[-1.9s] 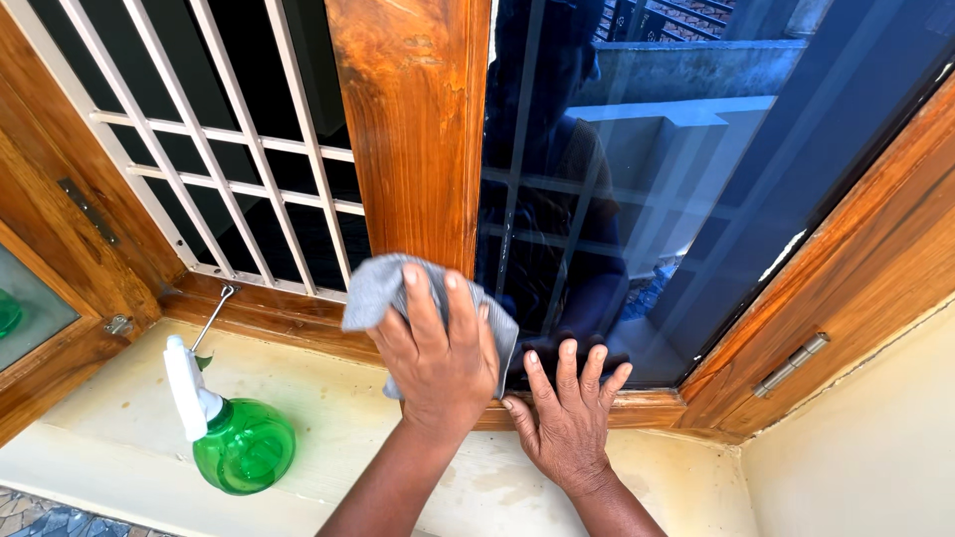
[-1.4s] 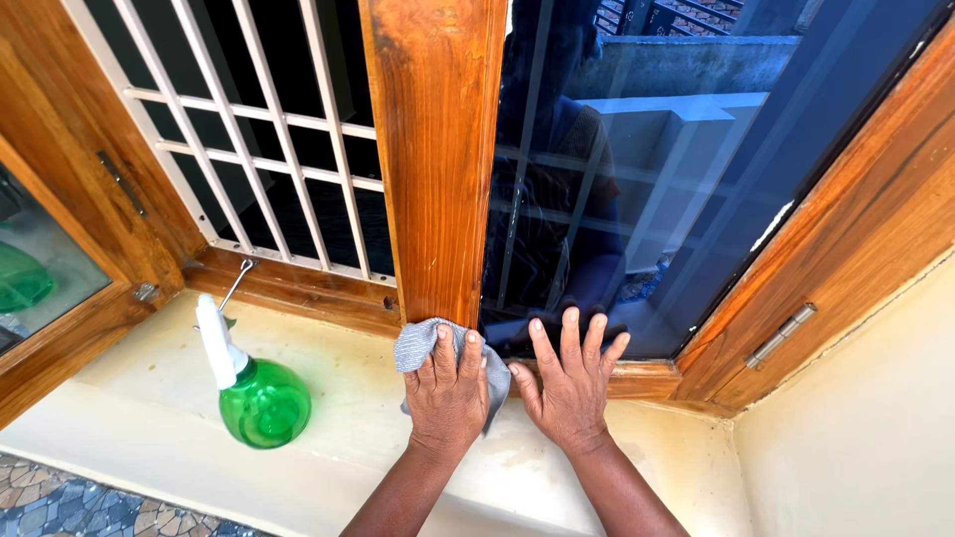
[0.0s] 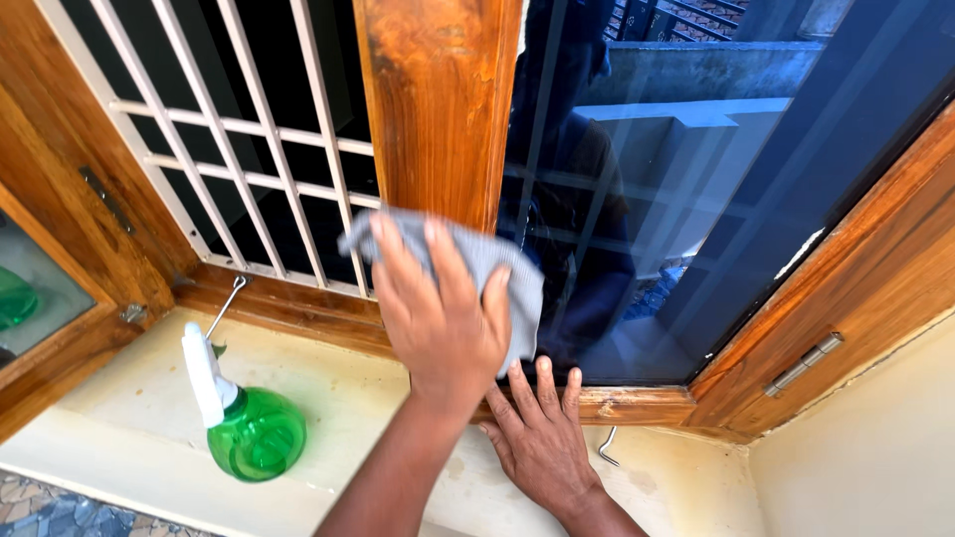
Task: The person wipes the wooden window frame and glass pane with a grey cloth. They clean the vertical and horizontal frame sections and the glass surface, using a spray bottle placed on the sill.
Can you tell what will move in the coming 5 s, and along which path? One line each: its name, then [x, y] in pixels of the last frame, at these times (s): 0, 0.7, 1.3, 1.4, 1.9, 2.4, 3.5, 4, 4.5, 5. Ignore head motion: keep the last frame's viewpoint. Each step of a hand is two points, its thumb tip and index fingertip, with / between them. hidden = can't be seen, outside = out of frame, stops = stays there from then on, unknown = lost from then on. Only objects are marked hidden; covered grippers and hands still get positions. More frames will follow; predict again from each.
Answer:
grey cleaning cloth: [466, 276] [443, 362] [452, 399] [455, 403] [481, 292] [499, 374] [671, 399] [575, 383] [477, 408] [601, 393]
wooden window sash with tinted glass: [634, 186] [619, 196] [624, 211] [621, 213] [623, 246] [622, 237] [604, 205] [617, 202] [664, 218] [638, 194]
left hand: [503, 264]/[432, 221] [481, 372]/[453, 343] [465, 430]/[463, 386] [461, 430]/[455, 380] [383, 327]/[334, 267] [398, 349]/[392, 307] [443, 356]/[436, 337] [434, 365]/[431, 344] [411, 366]/[461, 352] [419, 381]/[437, 344]
right hand: [485, 427]/[489, 378] [512, 426]/[505, 411] [460, 507]/[448, 428] [457, 508]/[446, 419] [397, 263]/[390, 207] [416, 392]/[404, 348] [684, 370]/[739, 354] [521, 404]/[556, 355] [428, 455]/[414, 421] [559, 409]/[561, 378]

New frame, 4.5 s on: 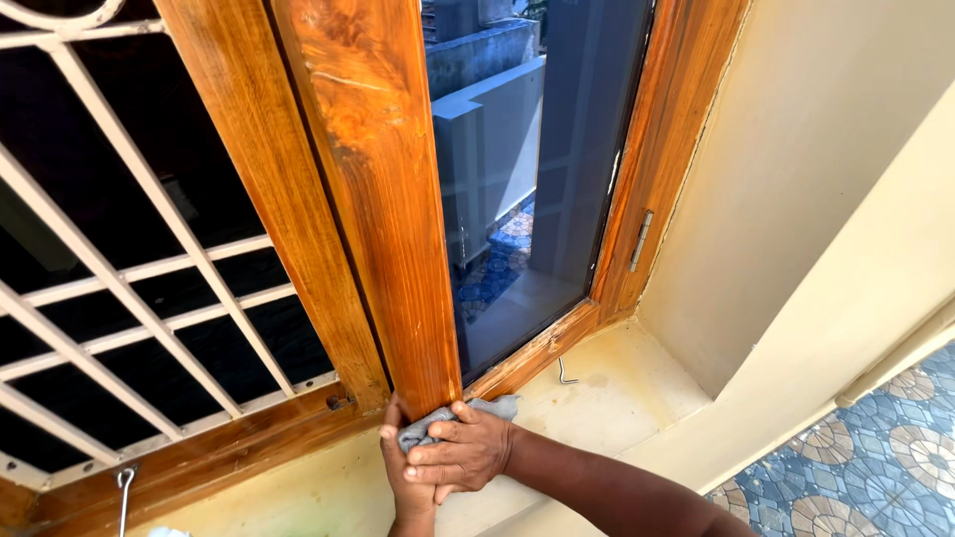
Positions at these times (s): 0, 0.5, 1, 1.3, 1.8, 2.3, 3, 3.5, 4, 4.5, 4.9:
grey cleaning cloth: [452, 422] [533, 343] [599, 246] [655, 76] [654, 159] [636, 221] [570, 328] [482, 395] [449, 332] [365, 173] [430, 369]
wooden window sash with tinted glass: [515, 186] [488, 179] [470, 178] [441, 191] [440, 196] [457, 200] [469, 195] [490, 183] [508, 173] [516, 169] [515, 163]
left hand: [375, 428]/[406, 389] [397, 432]/[386, 393] [461, 383]/[416, 369] [454, 386]/[424, 372] [447, 392]/[429, 376] [446, 379]/[434, 363] [445, 379]/[445, 365] [436, 434]/[400, 417] [396, 452]/[373, 398] [378, 455]/[371, 398] [337, 458]/[352, 400]
right hand: [436, 493]/[408, 473] [512, 376]/[499, 353] [600, 234]/[613, 200] [640, 97]/[657, 65] [618, 172]/[663, 109] [595, 239]/[643, 200] [524, 356]/[562, 319] [468, 471]/[458, 407] [414, 417]/[401, 351] [282, 291]/[297, 179] [374, 456]/[363, 397]

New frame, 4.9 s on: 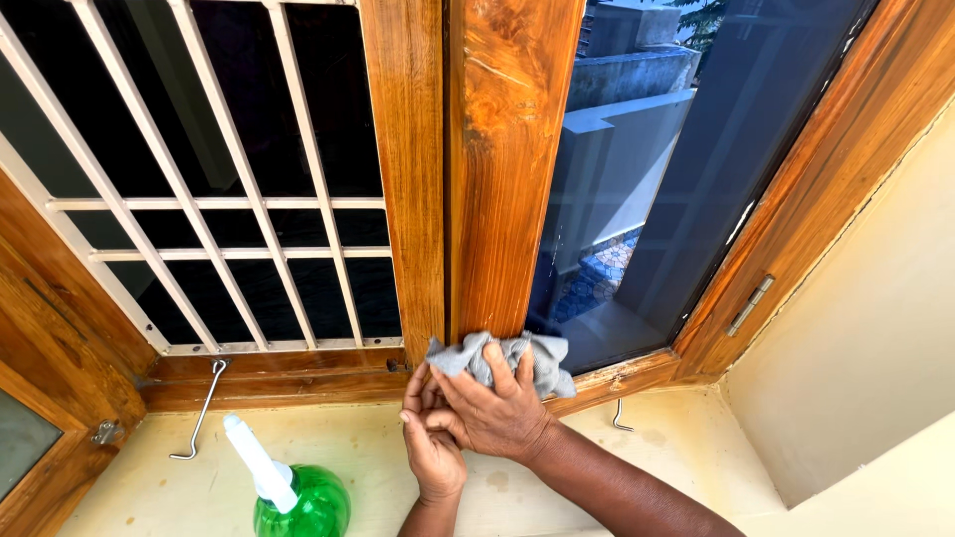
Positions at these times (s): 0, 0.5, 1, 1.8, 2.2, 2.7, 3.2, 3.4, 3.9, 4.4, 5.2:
grey cleaning cloth: [504, 362] [506, 420] [493, 278] [486, 398] [476, 418] [579, 390] [642, 355] [655, 325] [625, 297] [546, 342] [535, 387]
wooden window sash with tinted glass: [649, 186] [644, 201] [639, 209] [632, 223] [610, 231] [589, 217] [580, 214] [598, 209] [614, 195] [625, 193] [609, 202]
left hand: [398, 413]/[424, 366] [389, 401]/[424, 361] [398, 397]/[432, 368] [389, 409]/[418, 381] [455, 432]/[414, 388] [503, 434]/[465, 402] [496, 432]/[445, 404] [500, 432]/[450, 403] [494, 436]/[446, 404] [498, 461]/[452, 403] [501, 453]/[456, 405]
right hand: [430, 424]/[436, 366] [479, 475]/[455, 439] [451, 304]/[468, 286] [448, 438]/[450, 412] [482, 447]/[447, 443] [599, 417]/[570, 391] [621, 373]/[654, 328] [613, 335]/[659, 289] [577, 330]/[627, 261] [489, 430]/[520, 340] [501, 444]/[502, 372]

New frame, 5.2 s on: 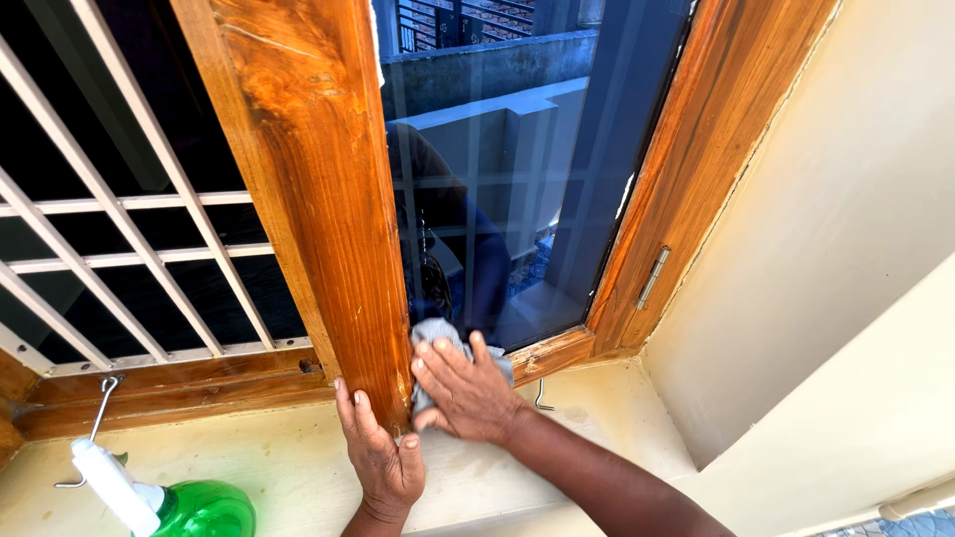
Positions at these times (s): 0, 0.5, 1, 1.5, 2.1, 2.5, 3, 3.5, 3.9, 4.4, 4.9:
grey cleaning cloth: [451, 365] [485, 269] [585, 255] [560, 310] [440, 381] [501, 372] [546, 343] [466, 437] outside outside outside
wooden window sash with tinted glass: [504, 179] [507, 185] [518, 184] [505, 177] [477, 167] [470, 171] [469, 171] [517, 203] [611, 263] [671, 433] outside
left hand: [406, 432]/[360, 390] [411, 421]/[364, 390] [414, 424]/[364, 392] [406, 418]/[356, 387] [380, 434]/[343, 385] [380, 430]/[334, 391] [360, 398]/[328, 366] [401, 449]/[409, 421] [460, 507]/[470, 486] outside outside
right hand: [417, 423]/[416, 354] [456, 302]/[473, 241] [563, 270]/[607, 220] [534, 325]/[576, 289] [415, 421]/[434, 367] [496, 407]/[479, 362] [553, 369]/[549, 324] [468, 463]/[458, 433] outside outside outside

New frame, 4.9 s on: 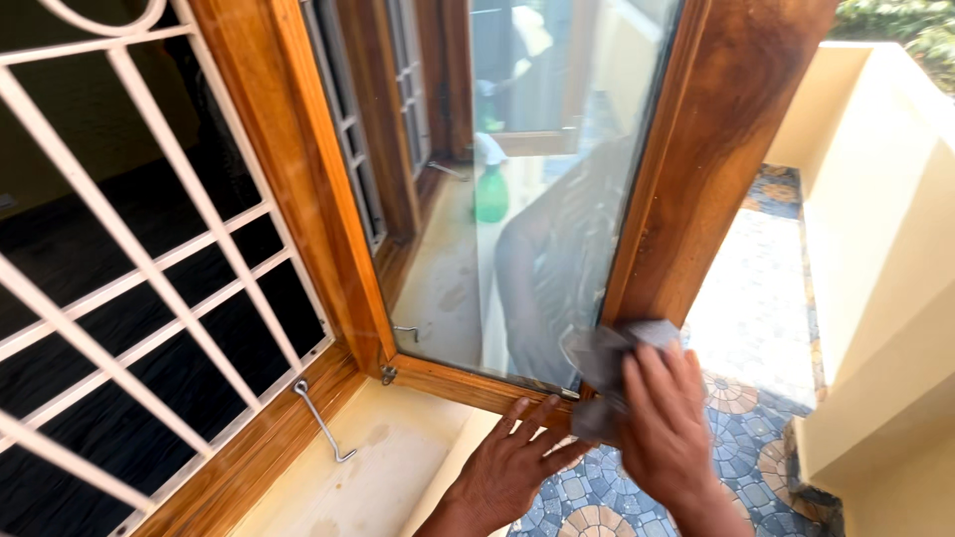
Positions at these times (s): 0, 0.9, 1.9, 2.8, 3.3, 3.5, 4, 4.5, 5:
grey cleaning cloth: [615, 370] [705, 201] [646, 336] [630, 319] [612, 403] [609, 418] [579, 436] [557, 447] [586, 486]
wooden window sash with tinted glass: [522, 201] [514, 221] [511, 227] hidden hidden [522, 199] [486, 242] [487, 264] [512, 299]
left hand: [538, 470]/[590, 434] [527, 480]/[571, 447] [537, 498]/[568, 466] unknown
right hand: [631, 409]/[640, 368] [643, 251]/[710, 165] [607, 373]/[624, 301] [589, 355]/[613, 303] [587, 428]/[592, 403] [573, 444]/[572, 408] [506, 455]/[528, 409] [505, 478]/[504, 435] [531, 516]/[523, 461]

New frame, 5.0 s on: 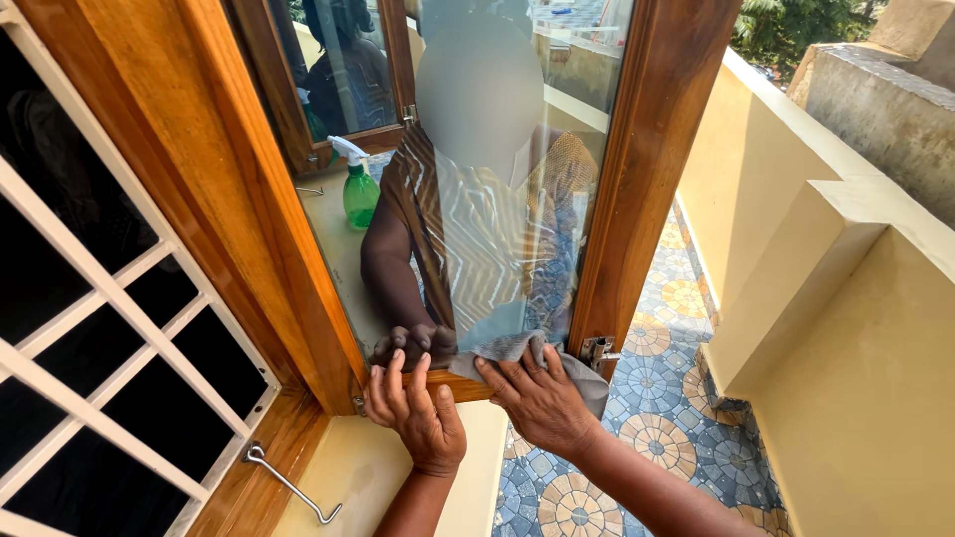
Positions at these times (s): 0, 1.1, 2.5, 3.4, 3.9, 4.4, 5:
grey cleaning cloth: [534, 365] [496, 401] [248, 230] [370, 377] [442, 388] [533, 297] [521, 349]
wooden window sash with tinted glass: [455, 186] [431, 218] [431, 218] [431, 218] [431, 218] [445, 226] [441, 206]
left hand: [440, 386]/[421, 355] [347, 397]/[315, 366] [278, 415]/[244, 384] [263, 415]/[256, 378] [352, 402]/[288, 385] [427, 398]/[381, 363] [434, 395]/[389, 360]
right hand: [496, 400]/[483, 359] [499, 432]/[454, 417] [123, 230]/[102, 210] [327, 435]/[282, 411] [409, 439]/[366, 408] [484, 294]/[484, 239] [483, 346]/[519, 293]

